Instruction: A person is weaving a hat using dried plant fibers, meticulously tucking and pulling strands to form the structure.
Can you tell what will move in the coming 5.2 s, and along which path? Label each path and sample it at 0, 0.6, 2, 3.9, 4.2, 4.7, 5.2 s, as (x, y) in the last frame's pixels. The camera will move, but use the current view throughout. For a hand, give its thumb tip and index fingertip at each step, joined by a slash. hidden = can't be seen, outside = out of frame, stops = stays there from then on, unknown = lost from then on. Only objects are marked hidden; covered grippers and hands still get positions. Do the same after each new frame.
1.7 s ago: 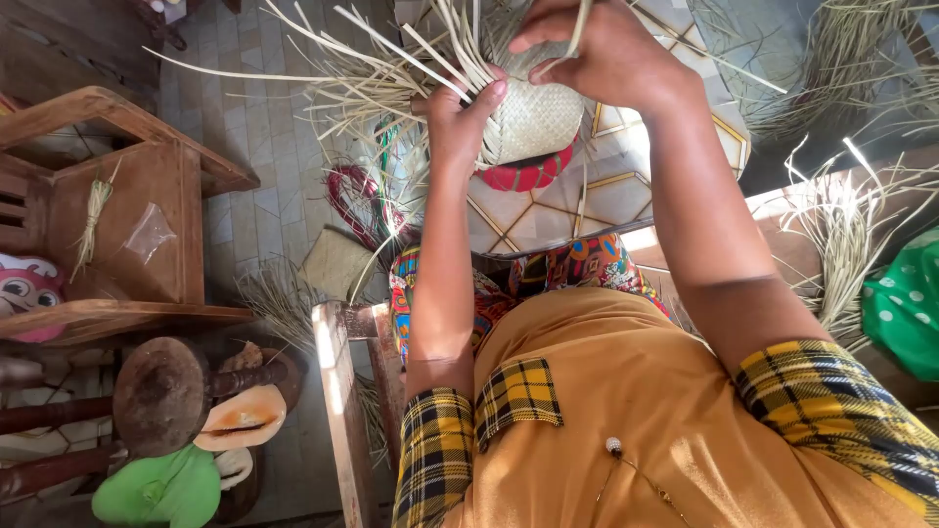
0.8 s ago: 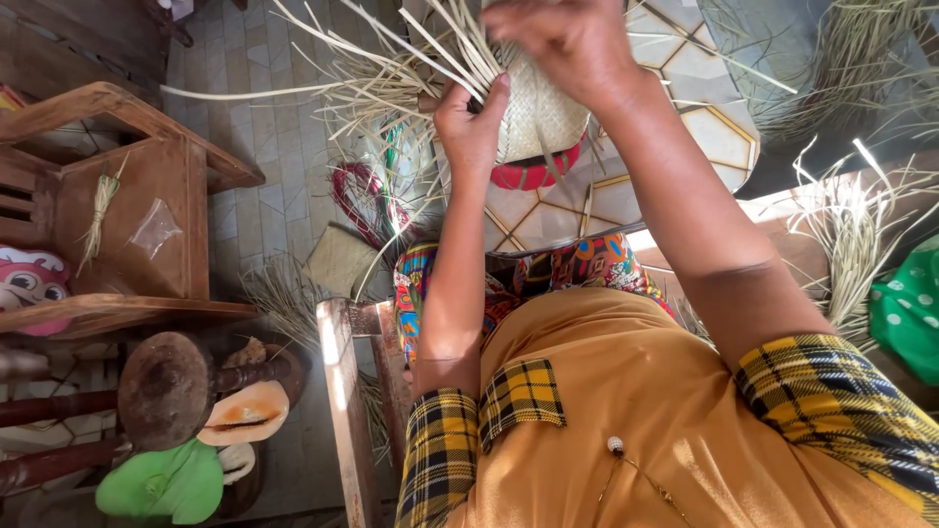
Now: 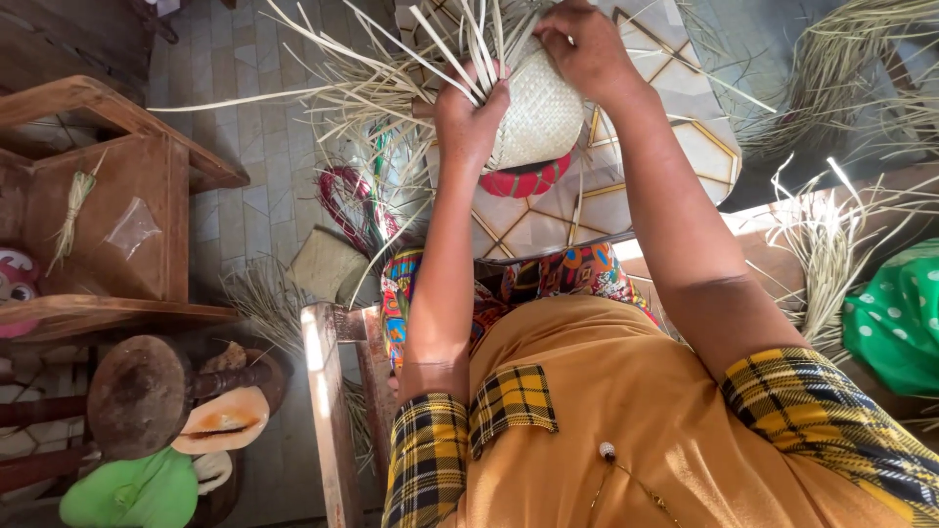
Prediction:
left hand: (500, 86)/(503, 72) (502, 83)/(503, 74) (498, 80)/(502, 76) (500, 71)/(503, 66) stops
right hand: (549, 32)/(535, 37) (523, 42)/(538, 54) (509, 59)/(514, 48) (553, 28)/(531, 4) (510, 72)/(505, 59) (514, 21)/(517, 14) (518, 54)/(520, 28)

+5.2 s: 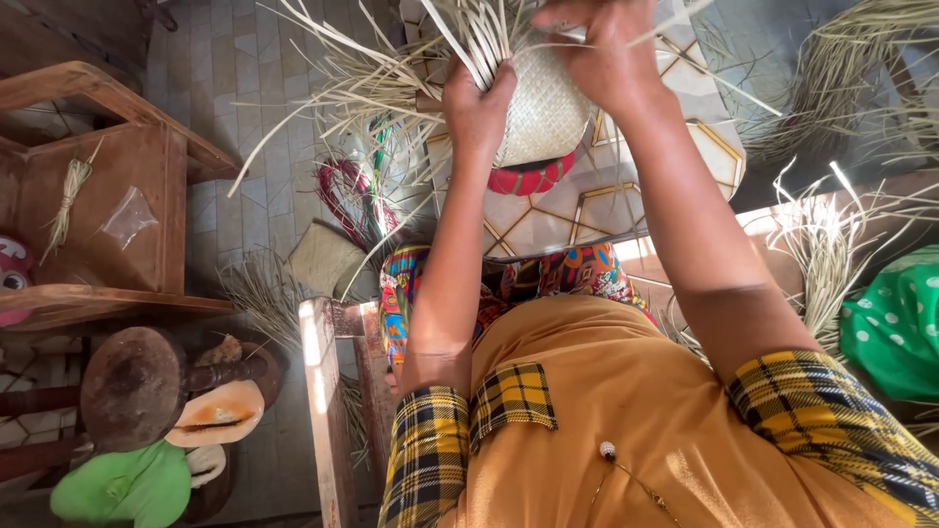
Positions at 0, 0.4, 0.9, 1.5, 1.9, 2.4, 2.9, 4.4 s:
right hand: (528, 54)/(531, 28) (558, 25)/(573, 42) (513, 39)/(523, 40) (553, 22)/(513, 32) (529, 35)/(511, 38) unknown

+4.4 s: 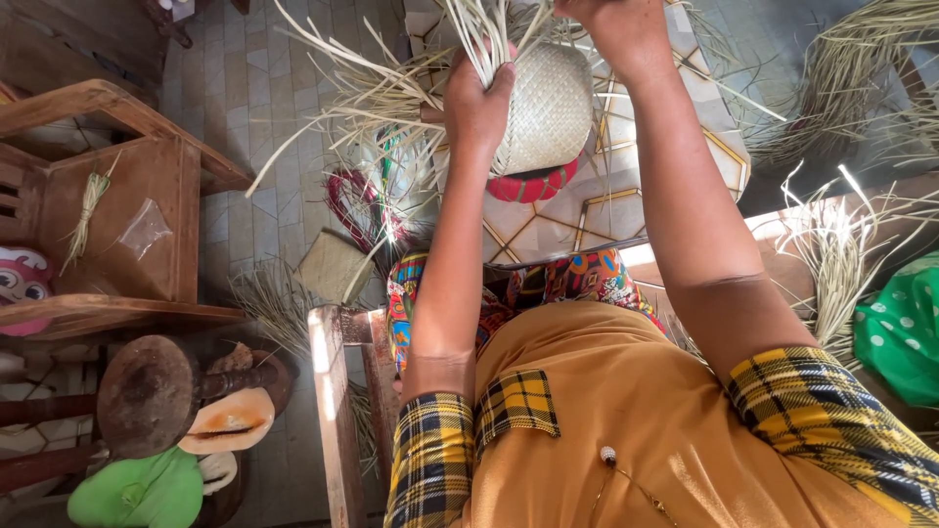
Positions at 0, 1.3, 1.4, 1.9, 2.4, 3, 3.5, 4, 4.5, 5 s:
partly woven straw hat with loose strands: (537, 109) (536, 108) (537, 112) (537, 118) (540, 103) (535, 63) (533, 39) (535, 60) (546, 93) (546, 145)
left hand: (507, 69)/(510, 52) (508, 68)/(513, 54) (506, 64)/(511, 54) (502, 61)/(489, 47) (502, 56)/(506, 46) (505, 56)/(492, 39) (500, 39)/(500, 34) (500, 48)/(498, 39) (511, 59)/(507, 48) (509, 124)/(509, 117)
right hand: (559, 8)/outside (548, 23)/(558, 27) (546, 39)/(550, 33) (515, 59)/(514, 55) (526, 46)/(517, 40) outside outside outside (573, 101)/(560, 84) (591, 152)/(570, 127)

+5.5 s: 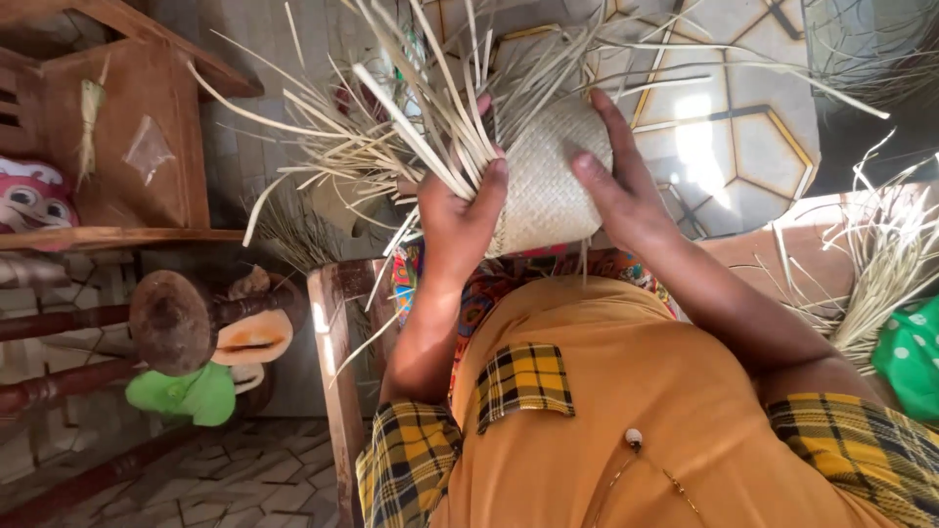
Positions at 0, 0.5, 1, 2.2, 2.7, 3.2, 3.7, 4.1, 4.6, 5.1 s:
partly woven straw hat with loose strands: (543, 176) (557, 212) (547, 212) (544, 190) (542, 191) (525, 191) (522, 191) (521, 189) (533, 185) (536, 194)
left hand: (502, 164)/(497, 131) (516, 247)/(516, 255) (504, 236)/(497, 201) (520, 250)/(476, 231) (518, 250)/(470, 219) outside (491, 477)/(520, 476) (500, 368)/(517, 373) (508, 249)/(469, 247) (530, 325)/(465, 343)
right hand: (588, 155)/(595, 98) (558, 240)/(593, 178) (513, 251)/(532, 135) (521, 239)/(532, 129) (519, 241)/(532, 126) (507, 233)/(530, 129) (509, 237)/(524, 133) (506, 232)/(531, 128) (513, 236)/(529, 139) (514, 241)/(526, 125)

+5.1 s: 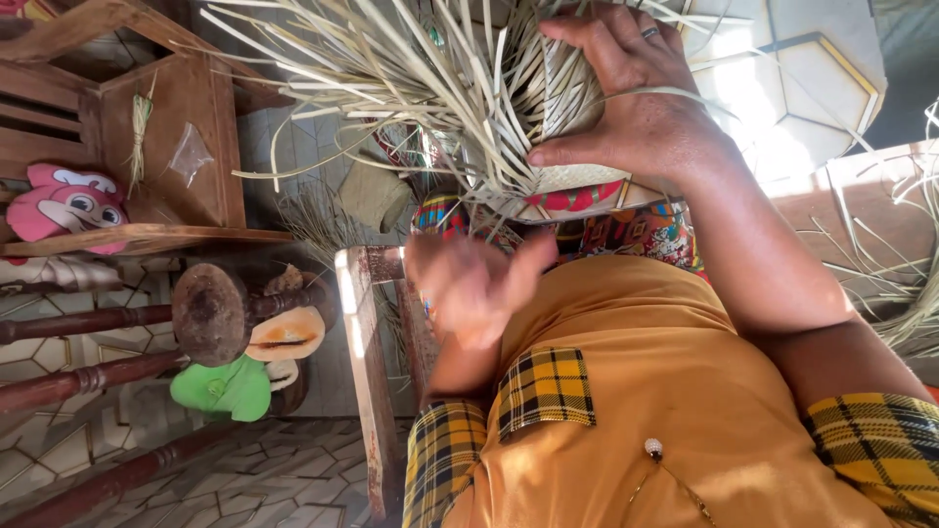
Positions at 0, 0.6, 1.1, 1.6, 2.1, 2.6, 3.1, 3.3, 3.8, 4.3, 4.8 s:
partly woven straw hat with loose strands: (560, 106) (587, 123) (585, 119) (567, 115) (572, 124) (580, 123) (584, 123) (571, 129) (548, 139) (534, 138) (542, 143)
left hand: (558, 246)/(485, 260) (534, 167)/(541, 160) (541, 172)/(540, 180) (540, 168)/(542, 169) (531, 170)/(537, 171) (539, 166)/(535, 161) (532, 175)/(533, 174) (527, 180)/(527, 181) stops
right hand: (537, 163)/(546, 25) (662, 62)/(637, 36) outside (565, 79)/(571, 97) (604, 114)/(604, 103) (607, 94)/(621, 64) (617, 79)/(614, 12) (603, 81)/(594, 17) (584, 100)/(584, 98) (538, 155)/(544, 154) (576, 186)/(566, 175)

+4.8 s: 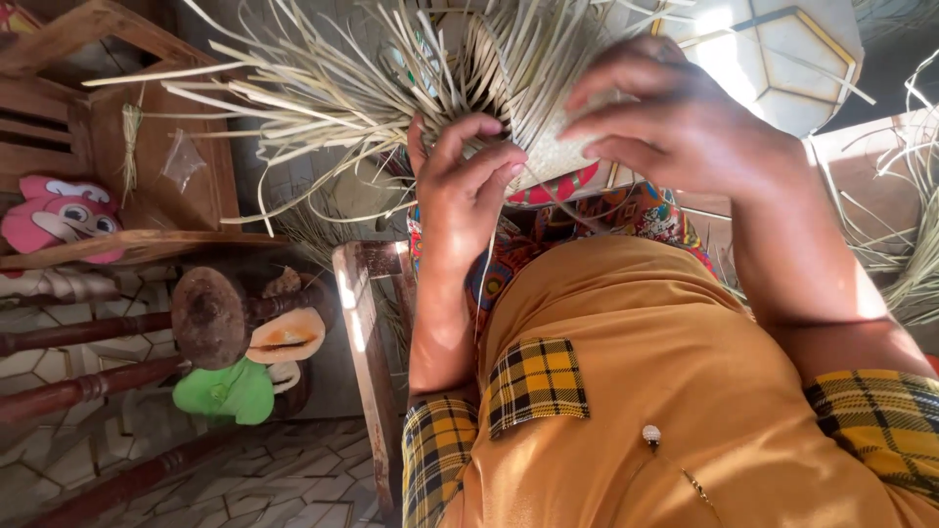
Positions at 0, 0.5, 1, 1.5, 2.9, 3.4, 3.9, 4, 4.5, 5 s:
partly woven straw hat with loose strands: (540, 117) (533, 126) (520, 122) (547, 122) (508, 126) (546, 109) (558, 107) (554, 107) (551, 119) (552, 121)
left hand: (521, 157)/(520, 156) (520, 165)/(517, 161) (524, 162)/(522, 156) (526, 166)/(522, 164) (512, 156)/(495, 149) (530, 158)/(518, 161) stops
right hand: (576, 154)/(565, 143) (546, 147)/(571, 129) (529, 143)/(534, 141) (564, 166)/(568, 69) (442, 151)/(463, 142) (550, 154)/(544, 144) (557, 122)/(555, 119) (561, 111)/(562, 108) (591, 38)/(615, 65) (576, 59)/(570, 70)

